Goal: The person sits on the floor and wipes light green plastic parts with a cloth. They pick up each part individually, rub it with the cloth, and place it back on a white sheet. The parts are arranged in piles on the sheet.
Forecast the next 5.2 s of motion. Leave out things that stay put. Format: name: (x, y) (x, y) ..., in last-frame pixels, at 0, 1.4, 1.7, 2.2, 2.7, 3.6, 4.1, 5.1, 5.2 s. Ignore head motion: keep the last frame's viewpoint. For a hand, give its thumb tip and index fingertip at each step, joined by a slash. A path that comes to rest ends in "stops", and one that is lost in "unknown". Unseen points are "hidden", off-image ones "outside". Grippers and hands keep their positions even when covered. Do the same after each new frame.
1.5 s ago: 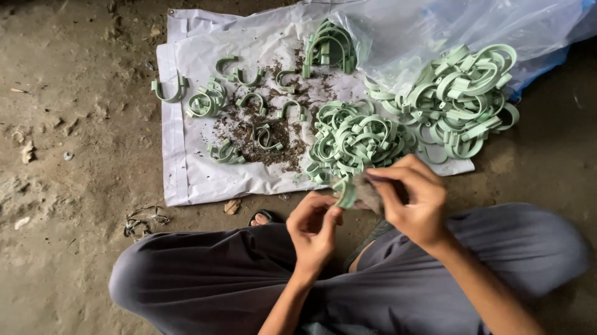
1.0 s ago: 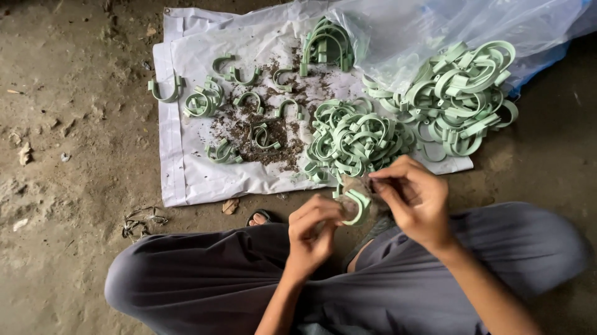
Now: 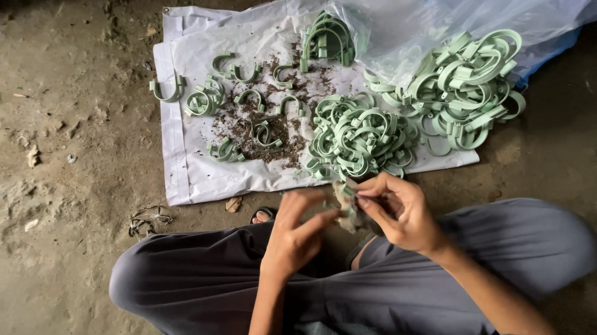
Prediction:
stained grey-brown cloth: (354, 212) (338, 206) (340, 204) (348, 201) (335, 189) (340, 204) (337, 188) stops
small light green plastic clamp: (346, 199) (336, 198) (334, 189) (342, 194) (339, 189) (335, 187) (341, 198) (333, 199) (335, 201)
left hand: (321, 218)/(338, 208) (329, 199)/(340, 191) (327, 201)/(314, 181) (346, 210)/(342, 189) (335, 201)/(340, 199) (329, 199)/(327, 195) (334, 211)/(332, 202) (336, 203)/(325, 215) (339, 205)/(328, 218)
right hand: (360, 203)/(362, 202) (340, 200)/(337, 204) (341, 196)/(343, 201) (339, 189)/(343, 198) (338, 196)/(342, 197) (332, 201)/(336, 196) (338, 206)/(354, 210) (336, 196)/(340, 193) (331, 193)/(336, 191)

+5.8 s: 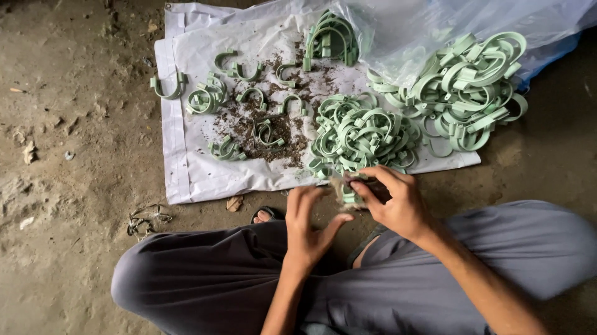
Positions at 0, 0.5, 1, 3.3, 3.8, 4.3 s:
stained grey-brown cloth: (353, 189) (358, 182) (414, 175) (441, 178) (364, 208) (361, 219)
small light green plastic clamp: (350, 194) (347, 207) (346, 185) (346, 185) hidden hidden
light green U-shaped plastic clamp: (228, 147) (228, 147) (228, 147) (258, 138) (339, 230) (328, 205)
left hand: (351, 214)/(334, 194) (355, 207)/(349, 204) (297, 164)/(297, 147) (265, 117)/(267, 114) (329, 226)/(323, 193) (336, 237)/(323, 216)
right hand: (354, 184)/(356, 175) (356, 191)/(361, 199) (451, 154)/(466, 166) (490, 156)/(522, 129) (360, 204)/(355, 184) (354, 201)/(354, 202)

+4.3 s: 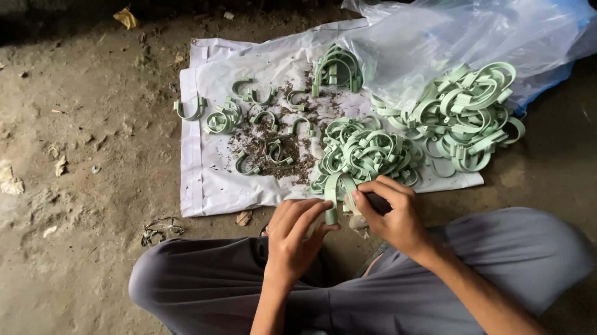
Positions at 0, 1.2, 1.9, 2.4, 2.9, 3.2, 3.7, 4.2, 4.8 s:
stained grey-brown cloth: (362, 210) (354, 202) (358, 196) (362, 195) (362, 198) (360, 198) (351, 218) (352, 212) (360, 196)
light green U-shaped plastic clamp: (332, 194) (325, 177) (344, 187) (343, 184) (345, 184) (343, 185) (345, 184) (350, 182) (344, 199)
left hand: (339, 223)/(328, 204) (328, 194)/(333, 191) (346, 207)/(340, 209) (344, 208)/(337, 210) (343, 209)/(337, 213) (342, 208)/(335, 216) (340, 204)/(342, 210) (336, 200)/(342, 209) (348, 217)/(340, 214)
right hand: (355, 193)/(356, 196) (346, 204)/(342, 187) (348, 193)/(335, 186) (350, 202)/(331, 194) (351, 203)/(336, 190) (351, 203)/(336, 192) (348, 201)/(337, 197) (346, 198)/(334, 193) (359, 191)/(347, 180)

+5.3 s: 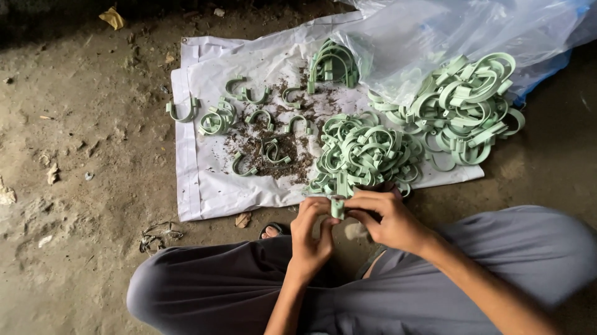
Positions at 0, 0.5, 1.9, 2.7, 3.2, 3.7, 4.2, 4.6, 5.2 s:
stained grey-brown cloth: (358, 219) (363, 198) (362, 219) (364, 196) (359, 198) (379, 218) (383, 209) (367, 207) (368, 214)
light green U-shaped plastic clamp: (340, 198) (345, 203) (354, 190) (346, 187) (346, 191) (327, 186) (341, 191) (345, 195) (347, 196)
left hand: (330, 214)/(334, 217) (333, 215)/(334, 221) (350, 216)/(344, 211) (342, 210)/(347, 217) (340, 212)/(343, 217) (322, 211)/(333, 218) (335, 216)/(343, 223) (340, 221)/(344, 226) (343, 219)/(343, 226)
right hand: (349, 217)/(339, 207) (365, 190)/(347, 183) (345, 204)/(359, 219) (350, 206)/(333, 201) (365, 198)/(346, 197) (390, 214)/(394, 211) (393, 219)/(391, 210) (368, 216)/(372, 209) (360, 226)/(386, 201)

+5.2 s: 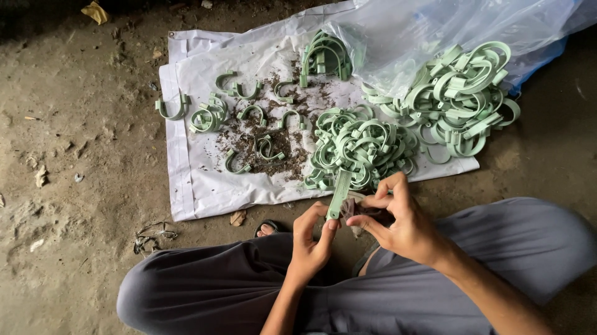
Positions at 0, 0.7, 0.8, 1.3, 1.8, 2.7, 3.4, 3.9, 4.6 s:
stained grey-brown cloth: (360, 212) (360, 209) (359, 210) (356, 210) (354, 211) (356, 204) (371, 224) (378, 212) (370, 206)
light green U-shaped plastic clamp: (339, 195) (340, 193) (339, 193) (339, 192) (345, 185) (354, 209) (346, 202) (344, 213) (343, 213)
left hand: (334, 219)/(335, 225) (338, 218)/(338, 217) (338, 218)/(337, 217) (337, 217)/(338, 214) (347, 218)/(343, 196) (338, 224)/(344, 226) (346, 218)/(343, 222) (346, 231)/(349, 227) (340, 228)/(344, 231)
right hand: (353, 225)/(378, 198) (346, 206)/(347, 195) (345, 207)/(349, 196) (343, 208)/(342, 208) (353, 202)/(352, 199) (359, 196)/(356, 192) (353, 218)/(347, 210) (363, 200)/(361, 191) (367, 194)/(365, 187)

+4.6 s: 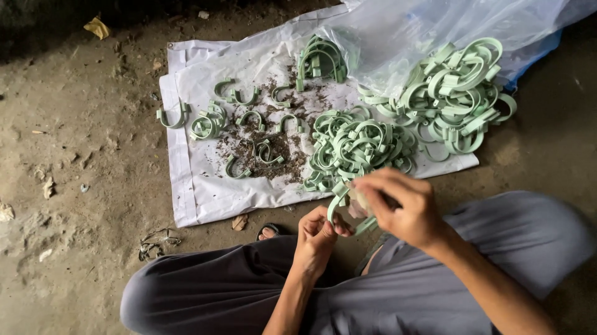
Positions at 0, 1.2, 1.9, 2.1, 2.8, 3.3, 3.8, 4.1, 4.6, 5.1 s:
stained grey-brown cloth: (361, 202) (365, 193) (373, 191) (370, 198) (364, 194) (355, 190) (352, 204) (355, 206) (351, 208) (356, 197)
light green U-shaped plastic clamp: (337, 210) (340, 210) (353, 226) (357, 218) (335, 212) (337, 210) (326, 207) (325, 208) (336, 208) (336, 208)
left hand: (333, 224)/(339, 228) (344, 226)/(350, 218) (355, 244)/(357, 242) (351, 241)/(360, 234) (334, 227)/(341, 227) (341, 224)/(344, 229) (336, 217)/(338, 220) (331, 217)/(335, 221) (339, 218)/(340, 233) (336, 222)/(339, 228)
right hand: (359, 190)/(356, 183) (367, 179)/(361, 177) (370, 172)/(365, 168) (354, 200)/(349, 187) (364, 182)/(357, 171) (353, 199)/(348, 191) (350, 198)/(344, 190) (355, 196)/(348, 190) (349, 194)/(335, 189) (362, 178)/(353, 171)

